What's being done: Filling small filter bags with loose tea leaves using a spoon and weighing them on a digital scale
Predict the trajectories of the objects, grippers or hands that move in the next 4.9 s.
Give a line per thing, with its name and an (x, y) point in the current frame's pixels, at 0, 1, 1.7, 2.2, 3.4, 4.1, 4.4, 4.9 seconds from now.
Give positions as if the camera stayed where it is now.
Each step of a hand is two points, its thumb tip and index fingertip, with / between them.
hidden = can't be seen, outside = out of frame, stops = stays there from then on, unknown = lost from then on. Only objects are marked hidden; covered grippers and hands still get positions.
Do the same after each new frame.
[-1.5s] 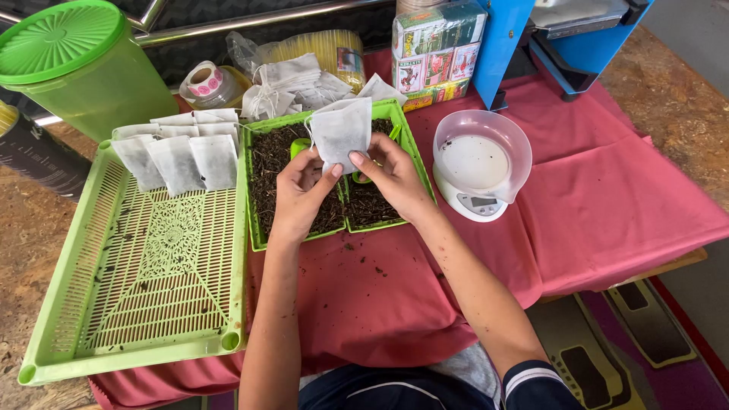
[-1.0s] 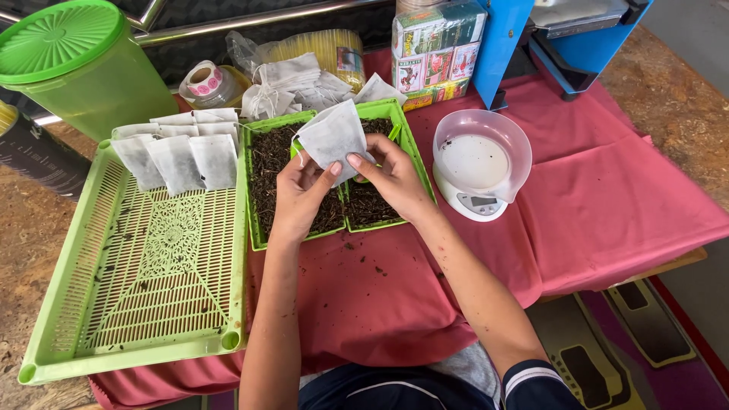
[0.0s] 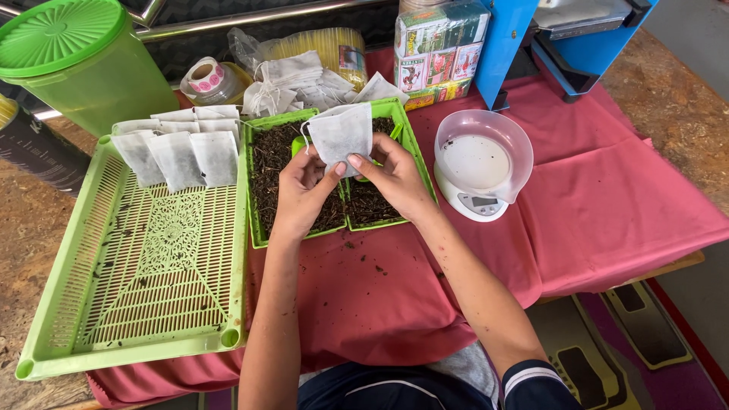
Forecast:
white filter bag with tea leaves: (343, 137) (323, 135) (324, 134) (353, 135) (473, 120) stops
left hand: (347, 165)/(340, 150) (328, 162)/(319, 150) (327, 162)/(317, 152) (362, 161)/(348, 122) (476, 130)/(448, 90) (446, 114)/(432, 104) (449, 114)/(435, 106) (446, 116)/(435, 110)
right hand: (353, 160)/(354, 145) (487, 247)/(491, 218) (528, 237)/(513, 243) (515, 236)/(504, 248) stops

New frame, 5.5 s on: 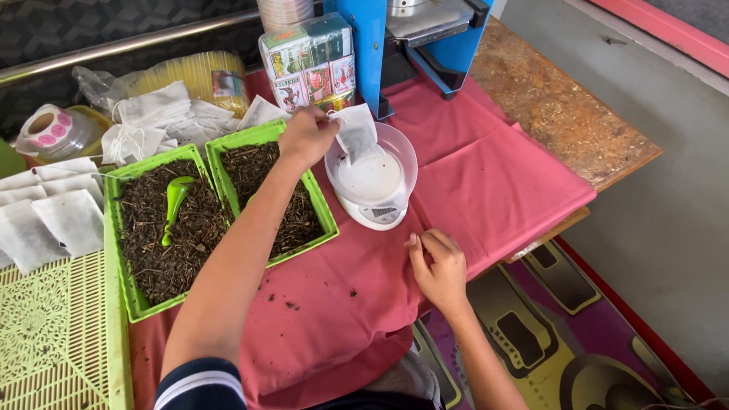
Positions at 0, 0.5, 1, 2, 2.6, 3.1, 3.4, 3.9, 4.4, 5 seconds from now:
white filter bag with tea leaves: (355, 131) (307, 109) (225, 159) (199, 150) (196, 155) (194, 163) (202, 163) (211, 166) (185, 151) (188, 138)
left hand: (340, 124)/(330, 122) (300, 108)/(298, 102) (216, 166)/(199, 157) (214, 186)/(205, 176) (212, 189)/(202, 167) (219, 186)/(194, 165) (216, 187)/(199, 167) (217, 184)/(215, 178) (200, 184)/(192, 171) (187, 185)/(190, 182)
right hand: (413, 234)/(405, 249) (482, 223)/(457, 226) (217, 142)/(220, 135) (212, 171)/(213, 137) (218, 160)/(225, 146) (210, 182)/(205, 164) (235, 157)/(222, 151) (230, 161)/(223, 148) (211, 180)/(210, 165) (216, 178)/(218, 171)

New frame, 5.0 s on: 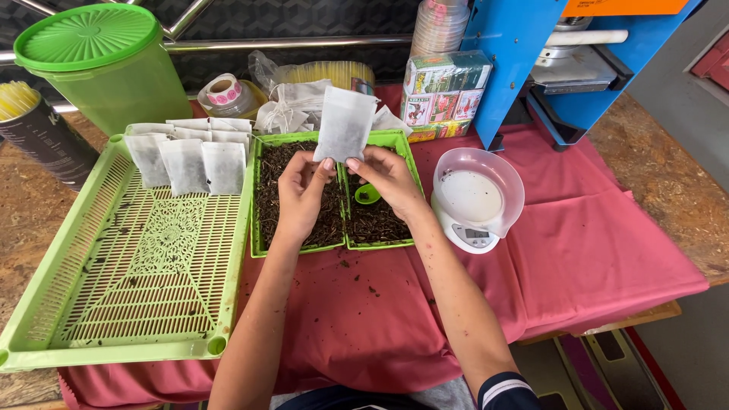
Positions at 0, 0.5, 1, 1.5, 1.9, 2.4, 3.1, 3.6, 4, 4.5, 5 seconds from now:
white filter bag with tea leaves: (344, 125) (344, 140) (340, 135) (343, 157) (342, 162) (336, 138) (356, 144) (356, 140) (350, 140) (336, 137) (326, 142)
left hand: (328, 163)/(330, 161) (337, 169)/(334, 159) (335, 162)/(335, 155) (337, 175)/(329, 146) (336, 179)/(329, 147) (335, 166)/(331, 154) (334, 167)/(338, 159) (339, 173)/(347, 157) (342, 170)/(338, 154) (330, 162)/(325, 142) (331, 165)/(328, 151)
right hand: (350, 164)/(350, 159) (348, 164)/(348, 157) (353, 161)/(352, 152) (349, 172)/(350, 153) (350, 175)/(351, 155) (344, 170)/(348, 152) (363, 156)/(362, 145) (366, 152)/(365, 147) (351, 155)/(364, 149) (356, 157)/(351, 145) (359, 150)/(351, 143)

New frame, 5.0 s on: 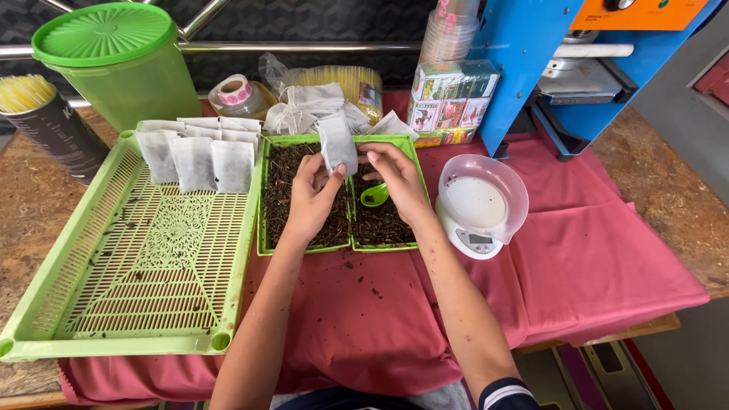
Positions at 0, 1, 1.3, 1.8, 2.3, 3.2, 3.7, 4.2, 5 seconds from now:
white filter bag with tea leaves: (337, 145) (357, 140) (346, 141) (356, 145) (358, 151) (348, 145) (343, 148) stops
left hand: (340, 167)/(337, 154) (348, 169)/(341, 156) (355, 171)/(339, 153) (357, 176)/(345, 154) (350, 175)/(343, 160) (343, 163)/(341, 159) (348, 168)/(342, 162) (339, 164)/(343, 163) (333, 160)/(343, 167)
right hand: (369, 154)/(361, 147) (361, 166)/(367, 153) (367, 161)/(361, 155) (361, 162)/(361, 147) (358, 165)/(360, 149) (361, 167)/(357, 157) (355, 178)/(354, 168) (357, 174)/(355, 166) (356, 172)/(356, 165)

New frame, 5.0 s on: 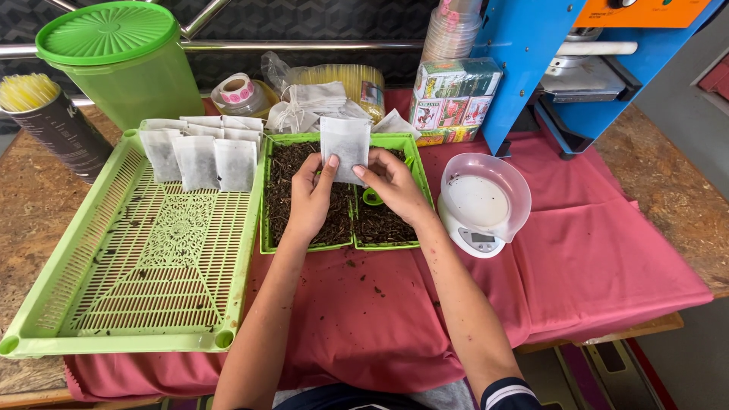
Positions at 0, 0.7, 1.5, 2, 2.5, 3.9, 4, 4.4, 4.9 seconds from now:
white filter bag with tea leaves: (344, 149) (346, 151) (252, 135) (133, 160) (153, 152) (167, 160) (167, 160) (173, 160) (172, 166)
left hand: (333, 158)/(343, 165) (343, 161)/(336, 155) (263, 151)/(249, 147) (122, 178)/(122, 171) (166, 168)/(155, 164) (175, 173)/(147, 140) (171, 170)/(149, 144) (187, 180)/(173, 148) (188, 189)/(161, 142)
right hand: (356, 170)/(356, 163) (359, 168)/(358, 164) (256, 103)/(244, 110) (141, 168)/(137, 164) (164, 161)/(170, 152) (178, 131)/(185, 140) (181, 127)/(184, 136) (183, 126)/(185, 125) (186, 148)/(179, 140)

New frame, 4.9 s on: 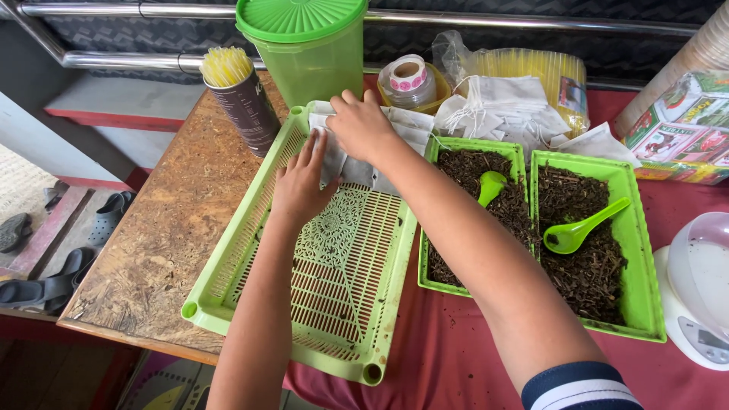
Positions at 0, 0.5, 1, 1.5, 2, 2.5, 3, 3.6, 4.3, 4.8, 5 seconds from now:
left hand: (338, 184)/(324, 131) (340, 178)/(308, 127) (341, 175)/(304, 130) (335, 167)/(300, 140) (341, 183)/(323, 183) (465, 150)/(452, 147) (490, 126)/(480, 103) (405, 198)/(390, 195) (382, 207)/(362, 194) (376, 214)/(360, 200) (365, 211)/(348, 197)
right hand: (340, 136)/(335, 127) (329, 148)/(325, 133) (394, 141)/(390, 128) (363, 133)/(360, 123) (357, 145)/(346, 126) (508, 116)/(511, 106) (499, 113)/(510, 108) (406, 160)/(404, 146) (395, 141)/(393, 130) (381, 155)/(382, 142) (380, 158)/(382, 146)

